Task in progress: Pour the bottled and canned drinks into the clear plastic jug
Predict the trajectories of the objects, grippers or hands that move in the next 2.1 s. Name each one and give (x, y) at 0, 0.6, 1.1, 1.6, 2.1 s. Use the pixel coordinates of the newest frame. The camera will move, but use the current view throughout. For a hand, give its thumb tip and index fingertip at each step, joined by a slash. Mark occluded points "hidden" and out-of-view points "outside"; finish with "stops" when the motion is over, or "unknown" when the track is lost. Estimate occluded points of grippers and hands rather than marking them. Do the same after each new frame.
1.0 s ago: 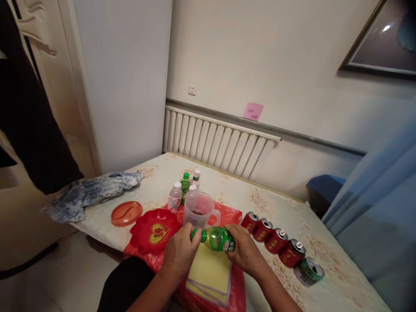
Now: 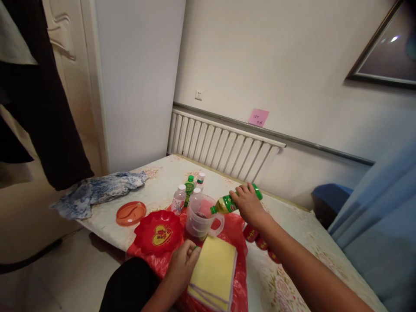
green tea bottle: (234, 201) (231, 198) (231, 199) (227, 226) (228, 242)
green bottle cap: hidden (195, 249) (197, 246) (199, 224) (209, 234)
left hand: (198, 248)/(195, 257) (198, 249)/(196, 257) (199, 246)/(199, 248) (201, 226)/(201, 220) (210, 236)/(215, 230)
right hand: (240, 200)/(231, 195) (229, 198)/(227, 194) (234, 199)/(227, 194) (236, 236)/(228, 219) (240, 255)/(231, 237)

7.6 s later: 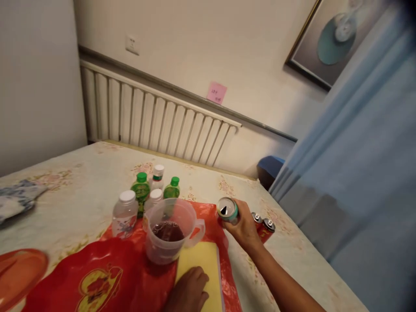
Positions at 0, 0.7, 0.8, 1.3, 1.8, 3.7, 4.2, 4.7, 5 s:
green drink can: (228, 211) (194, 202) (193, 203) (191, 201) (188, 201) stops
red can with black rim: (266, 230) (266, 230) (266, 230) (266, 230) (266, 230) (266, 230) (267, 228) (255, 228) (225, 206)
left hand: (200, 295)/(209, 289) (202, 297)/(209, 286) (201, 294)/(210, 283) (199, 286)/(209, 280) (199, 286)/(208, 280) unknown
right hand: (227, 218)/(229, 201) (202, 201)/(188, 193) (200, 202)/(186, 194) (197, 202)/(183, 195) (193, 204)/(180, 197) (265, 236)/(270, 234) (262, 231)/(266, 226) (251, 235)/(256, 221) (228, 216)/(227, 198)

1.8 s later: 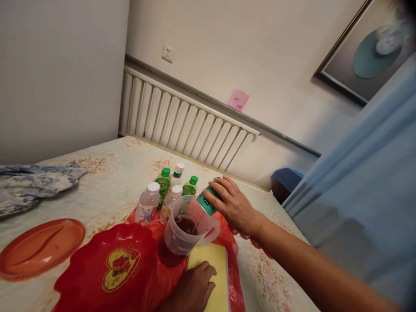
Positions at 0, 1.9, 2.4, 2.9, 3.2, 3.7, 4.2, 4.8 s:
green drink can: (209, 199) (200, 198) stops
red can with black rim: (278, 242) (278, 242) (280, 242) (268, 239) (241, 211) (213, 200) stops
right hand: (215, 202)/(203, 194) (278, 250)/(283, 249) (275, 244)/(279, 240) (265, 245)/(271, 232) (243, 221)/(245, 202) (222, 198)/(214, 187) (223, 196)/(213, 187) unknown

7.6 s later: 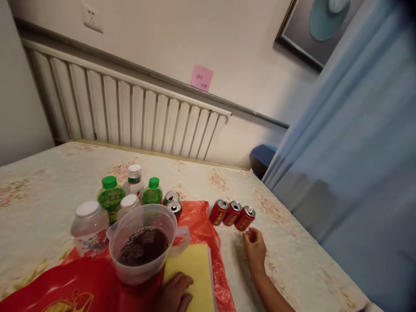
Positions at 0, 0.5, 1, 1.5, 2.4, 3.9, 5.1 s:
red drink can: (244, 218) (245, 220) (245, 222) (231, 214) (186, 202) (177, 206) (190, 202)
right hand: (243, 232)/(247, 227) (244, 227)/(247, 215) (242, 227)/(246, 221) (225, 227)/(228, 207) (187, 202)/(170, 194) (177, 204)/(161, 197) (186, 210)/(189, 199)

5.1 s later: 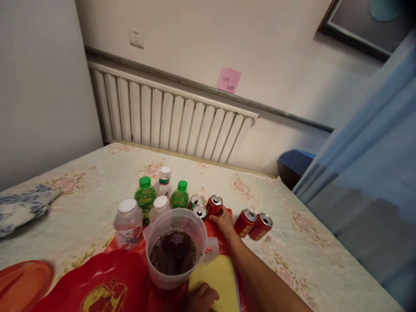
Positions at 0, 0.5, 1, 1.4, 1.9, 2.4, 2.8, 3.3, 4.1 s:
red drink can: (261, 226) (261, 226) (260, 228) (243, 215) (216, 204) (216, 203) (213, 203) (210, 205) (226, 217)
right hand: (211, 215)/(214, 204) (265, 237)/(273, 230) (259, 235)/(264, 227) (244, 229)/(245, 209) (224, 211)/(208, 198) (221, 206)/(203, 198) (217, 206)/(198, 199) (215, 208)/(198, 200) (218, 230)/(221, 217)

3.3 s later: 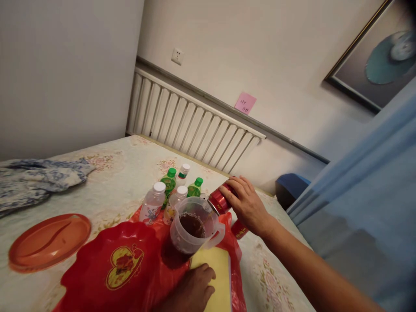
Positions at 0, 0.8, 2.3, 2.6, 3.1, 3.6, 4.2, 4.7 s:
red drink can: (220, 200) (229, 215) (219, 218) (219, 218) (219, 218) (219, 218) hidden hidden
red drink can: (239, 229) (239, 229) (245, 231) (246, 233) (245, 235) (245, 221) (221, 209) (221, 206)
right hand: (231, 198)/(220, 189) (223, 223)/(226, 214) (240, 231)/(249, 225) (244, 237)/(248, 226) (242, 239)/(246, 230) (244, 228)/(249, 212) (229, 208)/(224, 195) (231, 204)/(223, 194)

